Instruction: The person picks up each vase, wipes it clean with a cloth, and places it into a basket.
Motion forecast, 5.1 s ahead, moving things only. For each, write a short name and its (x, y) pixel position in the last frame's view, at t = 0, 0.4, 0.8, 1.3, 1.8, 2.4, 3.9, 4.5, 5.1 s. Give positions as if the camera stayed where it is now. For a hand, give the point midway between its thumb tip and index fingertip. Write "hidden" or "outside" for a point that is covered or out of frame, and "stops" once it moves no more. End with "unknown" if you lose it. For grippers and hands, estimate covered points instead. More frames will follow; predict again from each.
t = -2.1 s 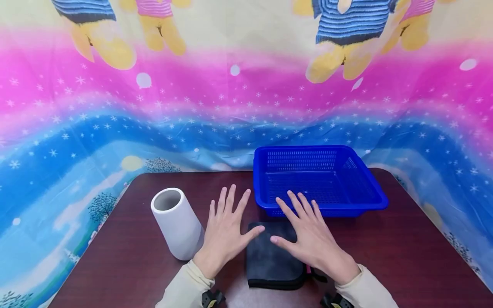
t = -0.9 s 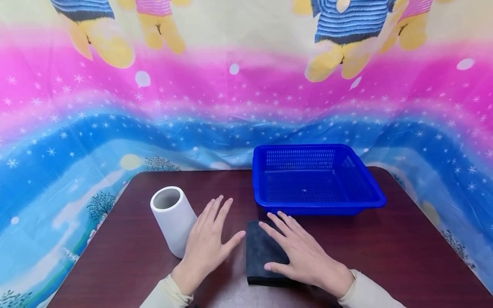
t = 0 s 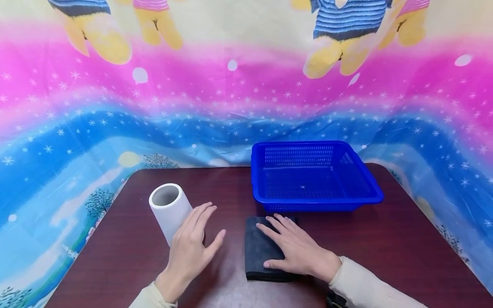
left hand: (222, 219) (208, 223) (188, 228) (162, 221) (161, 215) (163, 211) (175, 214) stops

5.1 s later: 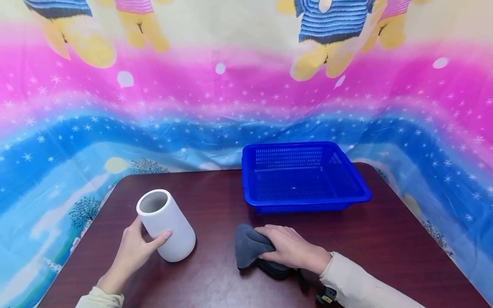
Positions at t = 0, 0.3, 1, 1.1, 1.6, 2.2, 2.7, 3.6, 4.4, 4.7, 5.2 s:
dark gray cloth: (262, 250) (260, 249) (257, 248) (256, 247) (252, 247) (245, 239) (235, 233) (215, 226) (203, 222) (198, 219) (190, 219)
right hand: (258, 246) (256, 246) (256, 245) (255, 245) (250, 244) (242, 236) (231, 231) (213, 225) (205, 219) (201, 217) (192, 217)

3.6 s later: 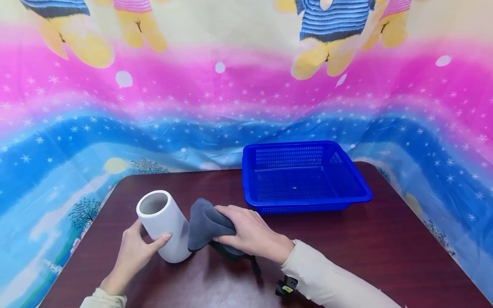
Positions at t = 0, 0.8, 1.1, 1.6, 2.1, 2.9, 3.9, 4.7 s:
dark gray cloth: (215, 228) (204, 223) (199, 220) (190, 221) (188, 222) (193, 225) (199, 234) (204, 241)
right hand: (214, 226) (205, 220) (201, 218) (192, 218) (190, 221) (193, 225) (200, 235) (207, 242)

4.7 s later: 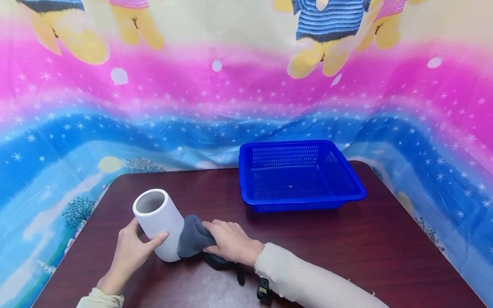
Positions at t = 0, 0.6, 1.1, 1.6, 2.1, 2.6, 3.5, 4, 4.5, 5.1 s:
dark gray cloth: (201, 240) (207, 248) (208, 248) (209, 249) (215, 244) (212, 234) (211, 219) (204, 215) (197, 213) (191, 214)
right hand: (204, 241) (211, 249) (211, 247) (212, 245) (215, 239) (212, 230) (209, 216) (202, 212) (196, 212) (190, 213)

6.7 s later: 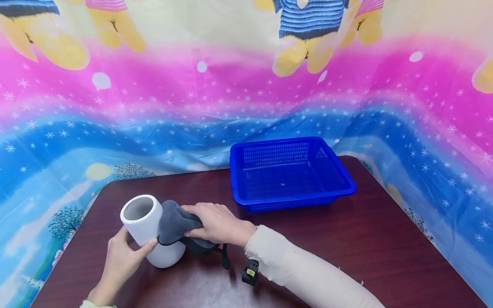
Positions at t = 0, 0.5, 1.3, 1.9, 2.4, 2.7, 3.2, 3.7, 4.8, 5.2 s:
dark gray cloth: (184, 226) (187, 229) (191, 235) (192, 237) (194, 239) (197, 243) (198, 245) (200, 247) (202, 249) (205, 249)
right hand: (182, 224) (185, 227) (190, 233) (190, 234) (192, 237) (195, 241) (199, 246) (201, 250) stops

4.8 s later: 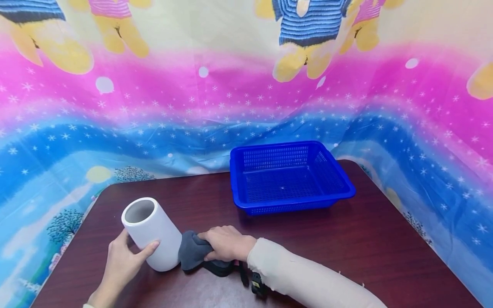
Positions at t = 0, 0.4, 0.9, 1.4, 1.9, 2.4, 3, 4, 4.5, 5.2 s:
dark gray cloth: (202, 252) (204, 252) (208, 248) (211, 241) (211, 237) (210, 231) (208, 225) (196, 217) (188, 216) (184, 219)
right hand: (202, 254) (204, 252) (205, 247) (207, 238) (208, 232) (208, 227) (205, 221) (194, 212) (186, 212) (182, 215)

